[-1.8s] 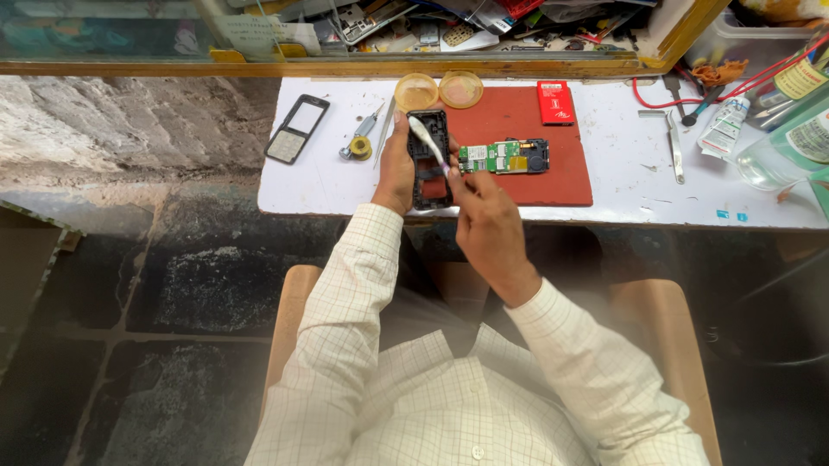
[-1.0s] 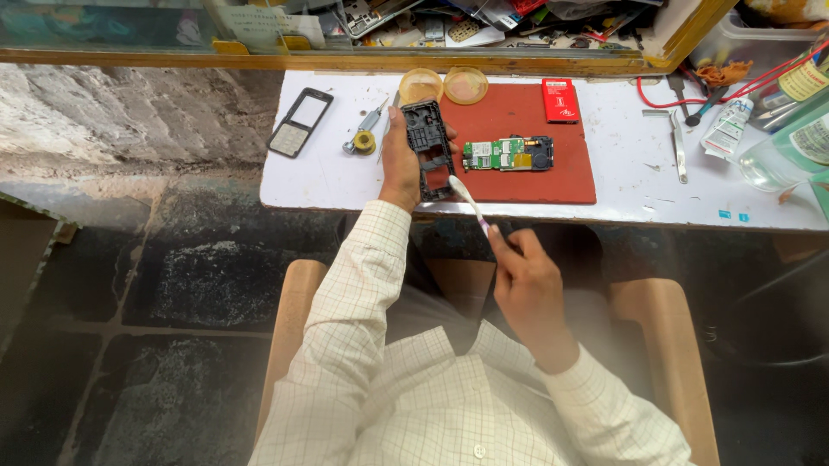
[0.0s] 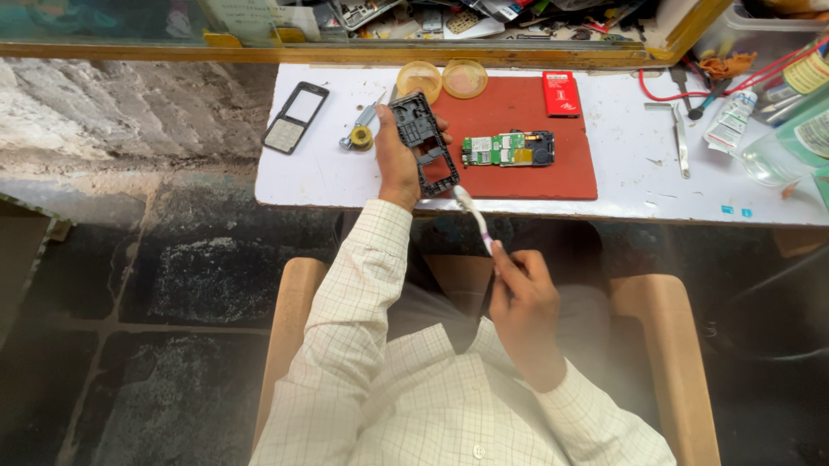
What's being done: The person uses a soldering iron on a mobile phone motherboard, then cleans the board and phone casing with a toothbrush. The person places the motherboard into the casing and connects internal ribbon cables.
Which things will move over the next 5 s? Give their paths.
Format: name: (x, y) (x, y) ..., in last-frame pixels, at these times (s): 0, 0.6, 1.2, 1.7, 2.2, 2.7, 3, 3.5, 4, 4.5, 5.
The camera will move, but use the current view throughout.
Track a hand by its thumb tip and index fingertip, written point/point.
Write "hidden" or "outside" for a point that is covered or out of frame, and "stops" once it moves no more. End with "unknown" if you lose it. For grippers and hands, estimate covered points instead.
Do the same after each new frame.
purple and white toothbrush: (487, 239) (468, 237) (478, 229) (460, 243) (641, 134) (629, 139) stops
black phone casing: (425, 144) (425, 147) (425, 147) (426, 149) (428, 149) (429, 150) (430, 149) (461, 146) (470, 166) (455, 159) (455, 159)
green phone motherboard with attached screen: (508, 149) (508, 149) (508, 149) (508, 149) (508, 149) (508, 149) (501, 154) (568, 140) (592, 147) (572, 201) (549, 193)
left hand: (376, 107)/(423, 97) (380, 106)/(423, 93) (381, 108)/(424, 95) (381, 108)/(425, 98) (385, 108)/(429, 97) (386, 108)/(435, 118) (387, 109)/(437, 117) (417, 111)/(433, 102) (469, 139)/(445, 115) (552, 215)/(550, 190) (532, 194)/(518, 172)
right hand: (499, 270)/(493, 242) (486, 268)/(473, 239) (495, 262)/(483, 232) (474, 268)/(463, 245) (642, 147)/(642, 136) (555, 166)/(575, 151) (523, 157)/(548, 159) (600, 116)/(606, 112) (618, 113)/(621, 107) (589, 168)/(590, 154) (568, 219)/(548, 186)

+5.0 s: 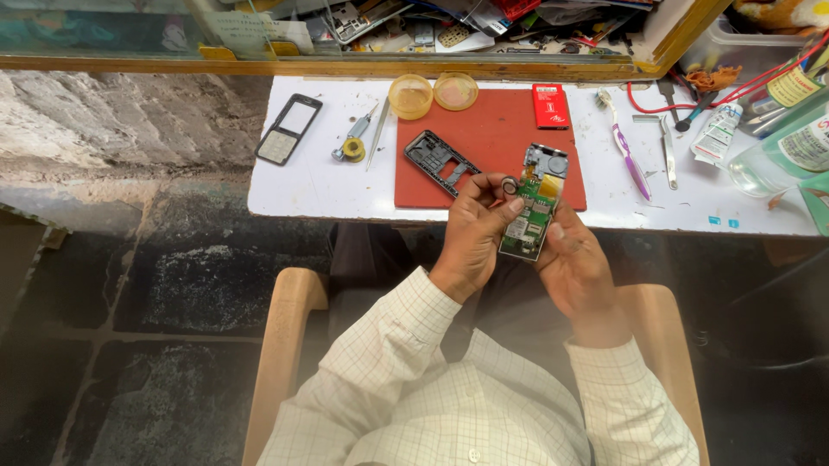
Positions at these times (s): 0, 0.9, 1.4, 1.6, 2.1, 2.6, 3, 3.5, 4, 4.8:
black phone casing: (446, 167) (446, 167) (446, 167) (446, 167) (446, 167) (417, 162) (440, 169) (467, 169) (485, 176) (489, 131)
green phone motherboard with attached screen: (534, 203) (511, 141) (483, 143) (471, 138) (443, 144) (432, 151) (452, 151) (466, 149) (481, 156) (489, 116)
left hand: (519, 202)/(506, 180) (480, 158)/(480, 144) (446, 150)/(447, 138) (439, 151)/(441, 139) (412, 152)/(415, 146) (403, 153)/(404, 146) (424, 177)/(414, 159) (442, 191)/(425, 171) (476, 195)/(478, 146) (497, 158)/(482, 121)
right hand: (554, 227)/(535, 194) (536, 158)/(514, 145) (498, 170)/(478, 150) (486, 166)/(469, 151) (447, 166)/(448, 134) (433, 175)/(438, 140) (455, 182)/(451, 137) (485, 190)/(473, 124) (525, 167)/(550, 116) (509, 137)/(517, 123)

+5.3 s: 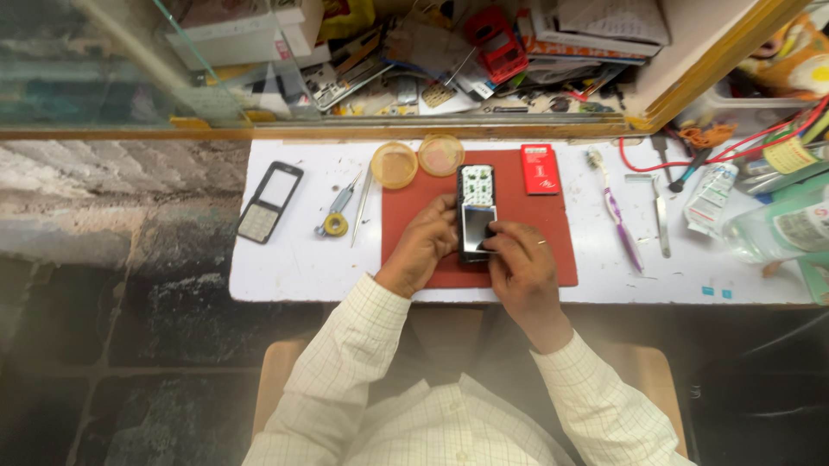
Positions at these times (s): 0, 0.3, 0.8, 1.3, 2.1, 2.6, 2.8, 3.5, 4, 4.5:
black phone casing: (477, 216) (479, 219) (491, 213) (485, 208) (490, 222) (476, 224) (477, 224) (476, 224) (464, 219) (470, 234)
green phone motherboard with attached screen: (478, 211) (474, 215) (477, 221) (477, 214) (495, 217) (523, 219) (540, 222) (530, 232) (492, 227) (509, 231)
left hand: (452, 222)/(467, 198) (465, 212)/(467, 202) (468, 219)/(469, 207) (469, 216)/(468, 203) (476, 219)/(476, 216) (454, 214)/(450, 213) (456, 212)/(450, 194) (433, 186)/(464, 198) (433, 194)/(458, 194) (431, 208)/(438, 186)
right hand: (495, 250)/(488, 240) (616, 204)/(618, 179) (751, 122)/(767, 101) (709, 130)/(730, 113) (492, 230)/(499, 218) (544, 212)/(540, 211) (558, 217)/(550, 200) (535, 233)/(537, 216) (475, 238)/(488, 219) (511, 248)/(514, 230)

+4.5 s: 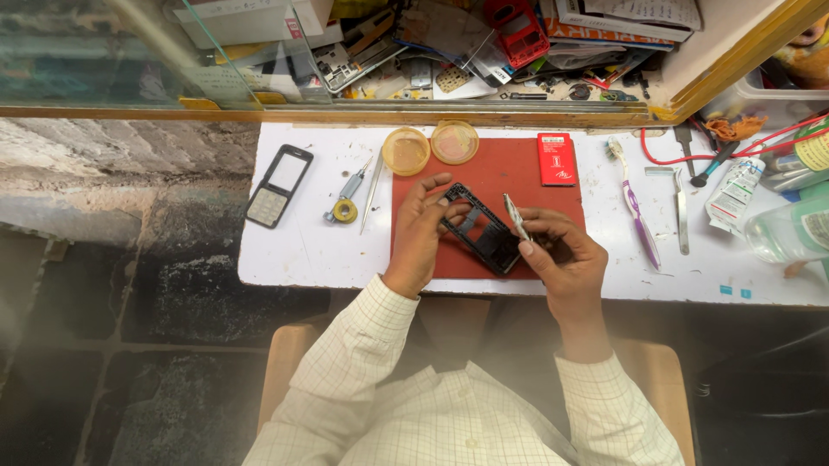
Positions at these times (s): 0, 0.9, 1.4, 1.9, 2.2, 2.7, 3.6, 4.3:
black phone casing: (481, 229) (469, 235) (467, 252) (469, 231) (461, 240) (461, 240) (474, 240) (476, 248)
green phone motherboard with attached screen: (521, 227) (506, 240) (497, 244) (490, 250) (494, 249) (507, 242) (525, 250) (518, 250)
left hand: (441, 201)/(449, 178) (451, 216)/(447, 190) (455, 217)/(452, 216) (467, 226)/(460, 232) (441, 219)/(431, 214) (413, 236)/(404, 231) (466, 231)/(450, 213) (483, 214)/(485, 220)
right hand: (523, 244)/(526, 226) (494, 250)/(497, 242) (489, 257)/(494, 248) (484, 266)/(487, 259) (486, 264)/(491, 257) (497, 259)/(501, 246) (545, 242)/(528, 226) (536, 240)/(516, 227)

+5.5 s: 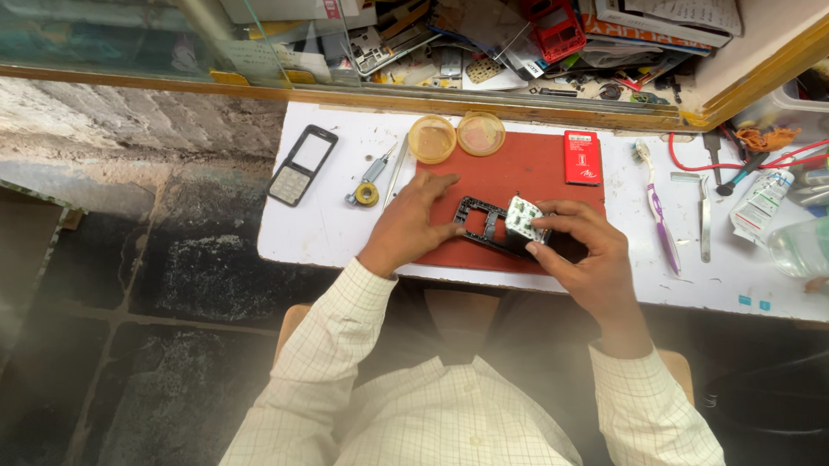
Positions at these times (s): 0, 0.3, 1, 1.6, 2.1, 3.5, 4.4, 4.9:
black phone casing: (497, 228) (497, 230) (496, 230) (503, 226) (505, 226) (527, 220) (524, 244) (519, 228)
green phone motherboard with attached screen: (538, 227) (512, 228) (503, 228) (506, 225) (505, 222) (527, 226) (521, 230) (518, 232)
left hand: (464, 232)/(455, 180) (465, 249)/(462, 196) (480, 253)/(477, 197) (482, 213)/(483, 198) (471, 208)/(471, 194) (523, 231)/(530, 204) (508, 248)/(519, 231) (513, 219)/(518, 200)
right hand: (533, 249)/(537, 226) (504, 247)/(504, 225) (498, 247)/(498, 229) (501, 244)/(502, 224) (498, 251)/(502, 225) (532, 226)/(544, 208) (528, 246)/(542, 239) (534, 216)/(541, 192)

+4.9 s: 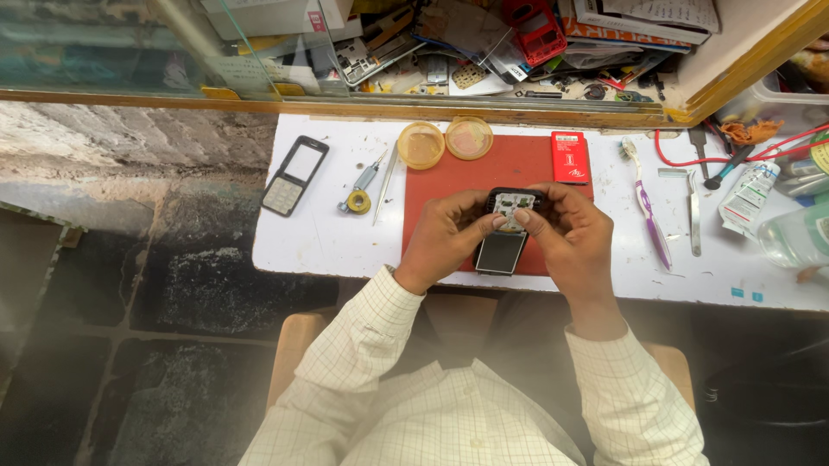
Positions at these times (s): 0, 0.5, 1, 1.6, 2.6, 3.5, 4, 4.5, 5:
black phone casing: (506, 228) (498, 232) (498, 224) (500, 205) (488, 206) (486, 207) (489, 207) (496, 197) (494, 198)
green phone motherboard with attached screen: (506, 232) (500, 230) (500, 224) (501, 206) (488, 210) (488, 209) (488, 212) (491, 222) (488, 225)
left hand: (500, 219)/(504, 201) (497, 213)/(499, 204) (485, 235)/(489, 211) (485, 222)/(459, 164) (484, 221)/(469, 148) (477, 203)/(474, 154) (485, 199)/(480, 162) (485, 210)/(487, 169) (483, 215)/(479, 160)
right hand: (521, 216)/(527, 192) (511, 214)/(514, 192) (517, 218)/(525, 196) (526, 217)/(533, 211) (503, 210)/(511, 166) (511, 259)/(511, 250) (519, 223)/(528, 200) (512, 214)/(519, 198) (508, 232)/(508, 211)

